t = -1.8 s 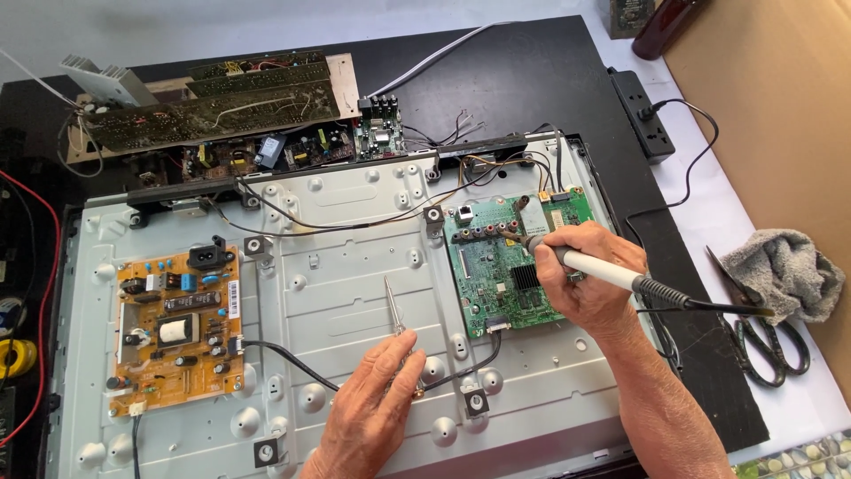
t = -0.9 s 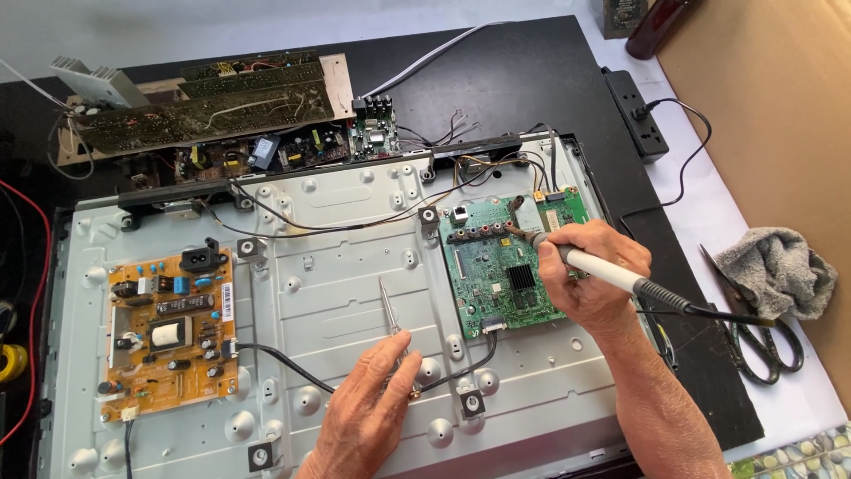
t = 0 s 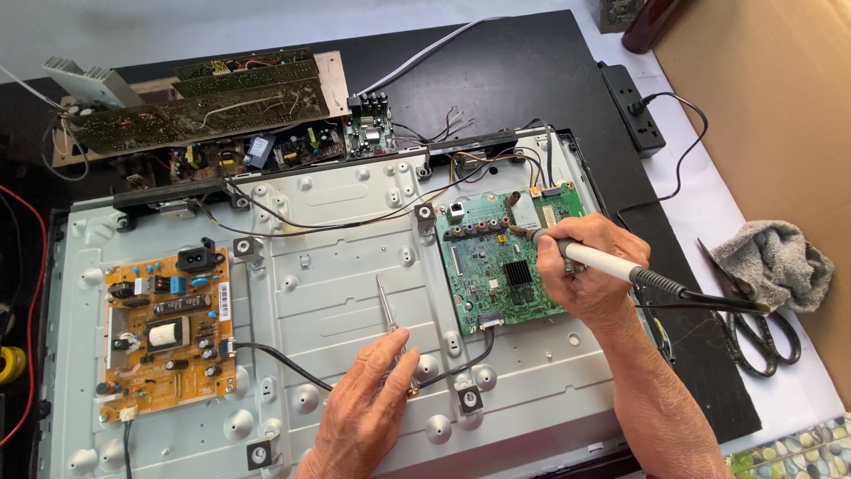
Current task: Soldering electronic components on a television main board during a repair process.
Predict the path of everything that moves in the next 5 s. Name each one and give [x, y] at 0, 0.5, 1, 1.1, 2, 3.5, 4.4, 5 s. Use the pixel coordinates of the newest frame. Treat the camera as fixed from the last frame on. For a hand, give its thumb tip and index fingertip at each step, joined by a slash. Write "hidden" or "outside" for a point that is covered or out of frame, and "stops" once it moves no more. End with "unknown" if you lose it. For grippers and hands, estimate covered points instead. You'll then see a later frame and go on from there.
white-handled soldering iron: [593, 258] [597, 251] [596, 256] [591, 258] [584, 257] [554, 280] [568, 275] [560, 280]
right hand: [549, 234]/[552, 234] [552, 231]/[556, 230] [549, 234]/[552, 235] [545, 235]/[549, 234] [538, 232]/[544, 231] [510, 251]/[518, 250] [521, 248]/[530, 247] [513, 253]/[523, 250]

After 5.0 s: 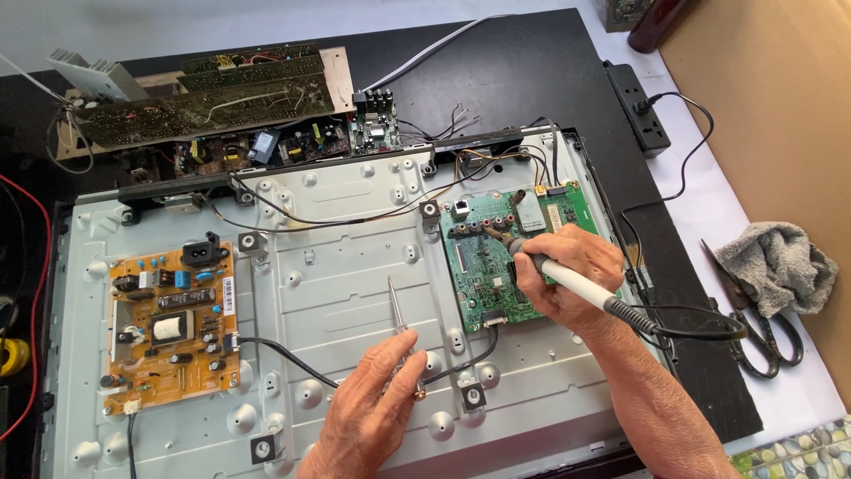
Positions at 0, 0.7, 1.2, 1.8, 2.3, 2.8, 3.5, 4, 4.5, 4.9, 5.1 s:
white-handled soldering iron: [566, 277] [560, 278] [554, 285] [582, 254] [567, 244] [545, 275] [545, 284] [545, 287] [531, 287] [532, 284] [539, 290]
thin screwdriver with brass cap: [403, 331] [401, 331] [412, 341] [410, 335] [423, 328] [435, 340] [429, 326] [415, 323] [411, 330] stops
left hand: [410, 376]/[420, 357] [410, 372]/[419, 356] [413, 383]/[423, 364] [408, 355]/[417, 328] [417, 345]/[438, 326] [436, 357]/[445, 331] [437, 353]/[440, 322] [422, 345]/[429, 323] [399, 344]/[417, 341] [399, 341]/[415, 338] [399, 350]/[411, 344]
right hand: [519, 249]/[529, 246] [513, 251]/[522, 247] [506, 266]/[516, 254] [527, 246]/[542, 225] [519, 241]/[525, 224] [499, 263]/[506, 248] [500, 266]/[508, 254] [500, 271]/[507, 257] [484, 272]/[490, 260] [484, 272]/[491, 258] [491, 273]/[496, 262]

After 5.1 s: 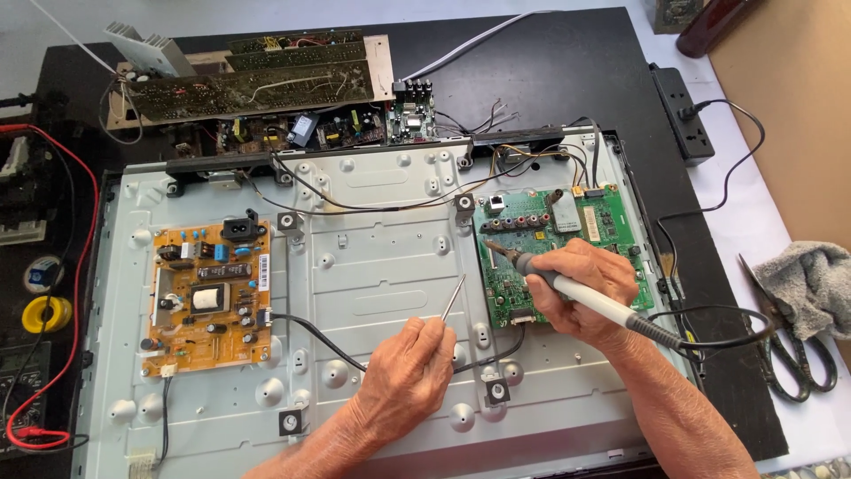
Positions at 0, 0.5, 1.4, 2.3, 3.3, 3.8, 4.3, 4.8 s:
white-handled soldering iron: [581, 294] [588, 302] [592, 302] [588, 304] [606, 304] stops
left hand: [432, 342]/[444, 337] [450, 352]/[442, 354] [452, 349]/[443, 351] [461, 353]/[438, 349] [480, 375]/[452, 336] [475, 370]/[456, 330] stops
right hand: [532, 273]/[537, 262] [535, 281]/[540, 271] [539, 283]/[543, 275] [537, 283]/[541, 276] [547, 285]/[552, 277] stops

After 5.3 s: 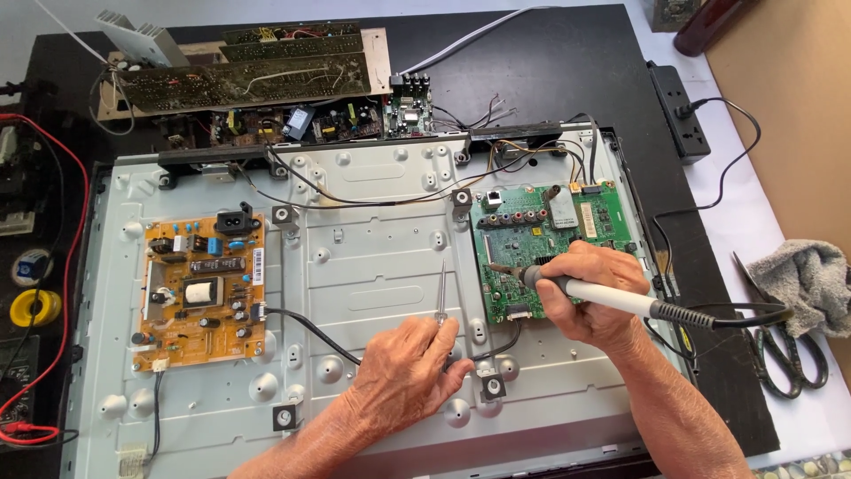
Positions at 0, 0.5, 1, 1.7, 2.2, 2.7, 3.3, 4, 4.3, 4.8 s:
white-handled soldering iron: [601, 294] [604, 292] [604, 293] [621, 283] [641, 270] [641, 263] stops
left hand: [468, 360]/[451, 326] [466, 361]/[452, 326] [466, 360]/[451, 326] [468, 361]/[450, 341] stops
right hand: [540, 276]/[546, 271] [543, 274]/[550, 269] [543, 275]/[549, 270] [561, 264]/[564, 266] [583, 252]/[585, 255] stops

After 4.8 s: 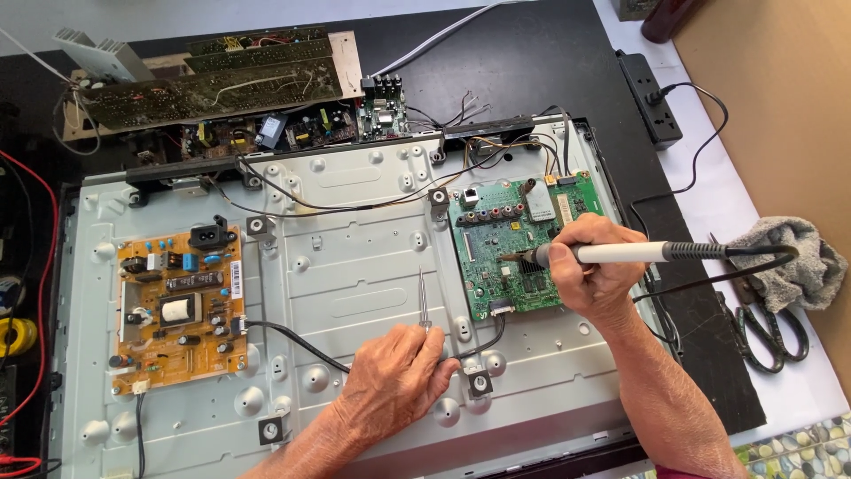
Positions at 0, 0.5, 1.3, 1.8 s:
white-handled soldering iron: [613, 251] [615, 249] [634, 246] [629, 248]
right hand: [558, 242]/[562, 247] [559, 242]/[564, 249] [576, 235]/[580, 239] [571, 236]/[576, 240]

